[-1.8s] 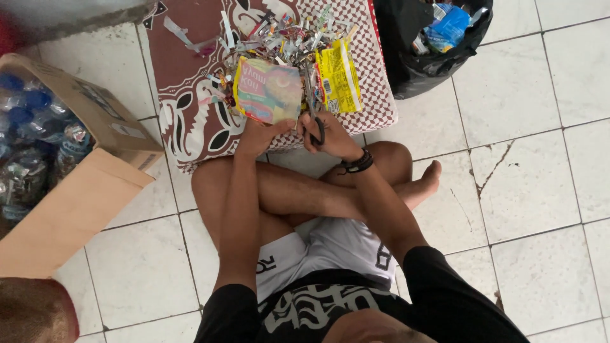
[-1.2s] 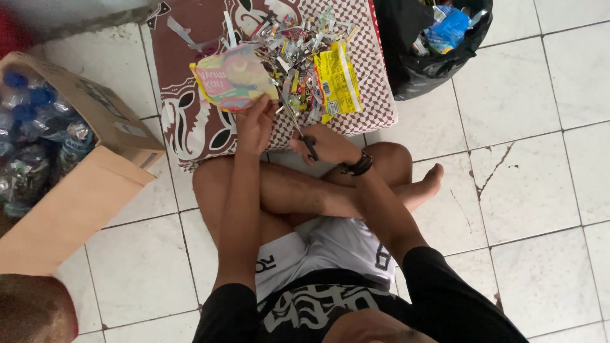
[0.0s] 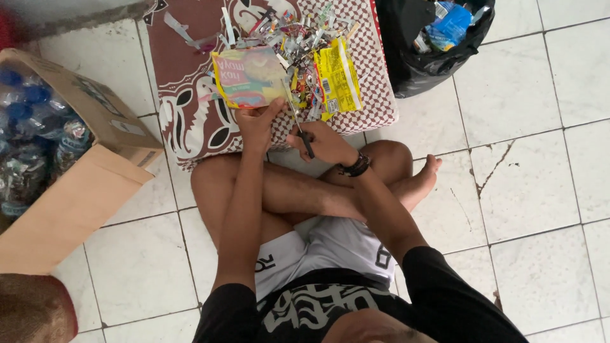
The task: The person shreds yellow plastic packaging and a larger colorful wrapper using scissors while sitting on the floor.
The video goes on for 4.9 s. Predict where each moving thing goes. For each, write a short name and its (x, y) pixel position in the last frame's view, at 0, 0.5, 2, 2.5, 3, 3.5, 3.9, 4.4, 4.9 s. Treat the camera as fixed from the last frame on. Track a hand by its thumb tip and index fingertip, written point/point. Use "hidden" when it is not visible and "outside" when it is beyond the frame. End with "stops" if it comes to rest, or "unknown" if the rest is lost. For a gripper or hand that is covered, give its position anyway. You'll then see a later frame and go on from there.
black-handled scissors: (299, 128) (297, 128) (302, 125) (309, 118) (318, 109) (318, 106) (301, 122) (303, 128) (305, 130)
colorful Kari Ayam wrapper: (249, 78) (249, 80) (251, 83) (265, 83) (274, 85) (269, 75) (251, 76) (245, 85) (243, 84)
left hand: (282, 103)/(274, 99) (276, 102)/(269, 98) (283, 104)/(275, 102) (288, 116)/(278, 104) (290, 118)/(274, 93) (286, 102)/(280, 99) (273, 99)/(273, 93) (276, 100)/(269, 89) (272, 95)/(254, 79)
right hand: (285, 137)/(294, 150) (284, 140)/(292, 148) (291, 126)/(313, 160) (304, 117)/(296, 148) (312, 107)/(299, 135) (317, 104)/(304, 133) (297, 122)/(298, 153) (287, 135)/(297, 148) (289, 139)/(301, 147)

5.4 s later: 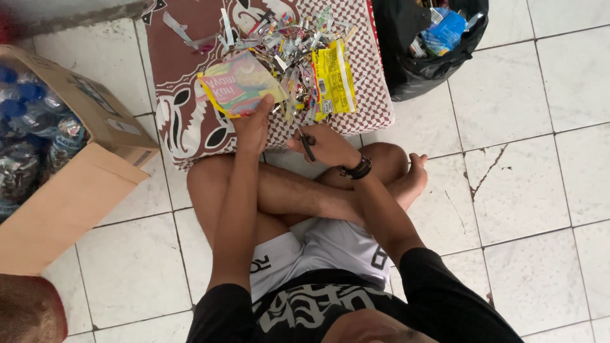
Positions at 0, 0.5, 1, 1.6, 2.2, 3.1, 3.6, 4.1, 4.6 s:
colorful Kari Ayam wrapper: (240, 85) (243, 89) (243, 91) (245, 89) (247, 90) (253, 92) (255, 94) stops
left hand: (270, 98)/(246, 78) (273, 101)/(258, 83) (277, 99)/(258, 74) (276, 107)/(268, 87) (278, 108)/(273, 88) (282, 114)/(275, 90) (284, 117)/(274, 91) (283, 121)/(275, 94) (279, 126)/(272, 105)
right hand: (284, 140)/(296, 152) (283, 140)/(293, 154) (287, 143)/(295, 156) (292, 136)/(310, 163) (288, 134)/(309, 162) (292, 129)/(302, 159) (292, 127)/(309, 155) stops

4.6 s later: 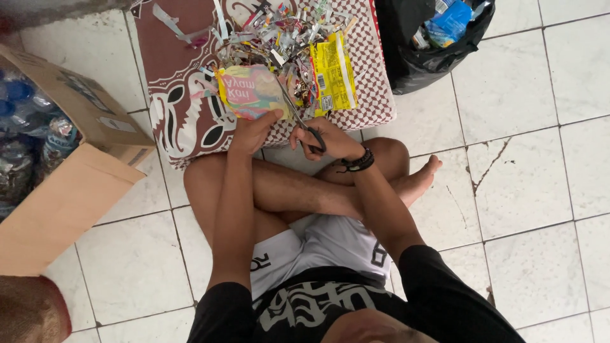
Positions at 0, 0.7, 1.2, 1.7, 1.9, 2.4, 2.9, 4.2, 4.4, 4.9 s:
black-handled scissors: (300, 122) (301, 118) (303, 116) (309, 112) (308, 112) (298, 124) (301, 118) (315, 160) stops
colorful Kari Ayam wrapper: (252, 91) (259, 93) (260, 91) (254, 87) (249, 83) (247, 83) (255, 82) (241, 70) (240, 84) (211, 104)
left hand: (276, 121)/(269, 99) (280, 115)/(276, 92) (281, 115)/(273, 86) (280, 107)/(275, 84) (272, 97)/(269, 84) (266, 93)/(273, 96) (275, 95)/(272, 93) (260, 91)/(247, 86) (255, 103)/(246, 102) (223, 108)/(225, 112)
right hand: (293, 126)/(306, 157) (293, 121)/(310, 155) (294, 119)/(308, 151) (299, 113)/(311, 146) (298, 112)/(309, 144) (288, 129)/(302, 153) (287, 123)/(295, 141) (298, 167)/(301, 175) (291, 163)/(305, 183) (294, 173)/(330, 177)

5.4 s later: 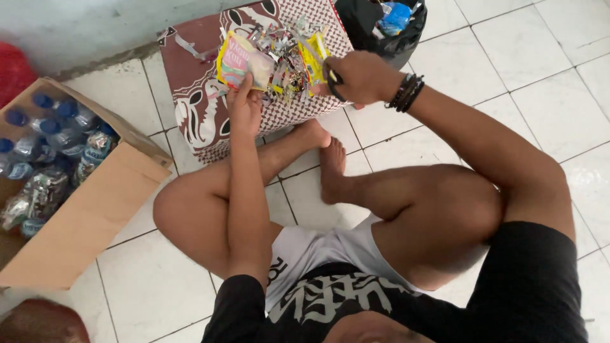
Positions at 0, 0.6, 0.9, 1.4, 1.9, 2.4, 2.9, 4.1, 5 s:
black-handled scissors: (322, 67) (326, 91) (322, 81) (316, 70) (332, 73) (317, 82) (344, 91) (282, 82) (298, 103)
colorful Kari Ayam wrapper: (245, 63) (244, 65) (247, 67) (231, 64) (243, 60) (233, 53) (245, 46) (208, 41) (258, 70)
left hand: (251, 76)/(249, 73) (252, 78)/(248, 88) (260, 71)/(251, 81) (245, 75)/(238, 63) (255, 70)/(247, 54) (249, 61)/(240, 49) (253, 48)/(257, 47) (217, 45)/(209, 30) (277, 81)/(263, 64)
right hand: (313, 90)/(332, 80) (322, 108)/(335, 101) (309, 99)/(328, 106) (299, 77)/(335, 104) (313, 82)/(344, 105) (300, 95)/(333, 112) (325, 104)/(355, 126) (266, 95)/(306, 118) (285, 110)/(291, 125)

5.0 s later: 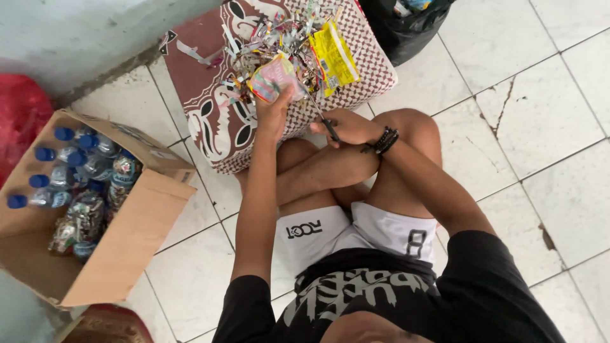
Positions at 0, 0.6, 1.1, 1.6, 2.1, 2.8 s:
black-handled scissors: (321, 116) (320, 122) (310, 116) (315, 119) (307, 113) (302, 114)
left hand: (295, 89)/(279, 70) (286, 94)/(273, 77) (285, 93)/(270, 76) (292, 94)/(276, 76) (282, 82)/(271, 87) (281, 87)/(268, 76)
right hand: (309, 127)/(315, 138) (306, 132)/(320, 143) (296, 128)/(318, 141) (301, 128)/(322, 144) (293, 121)/(311, 141) (286, 120)/(304, 138)

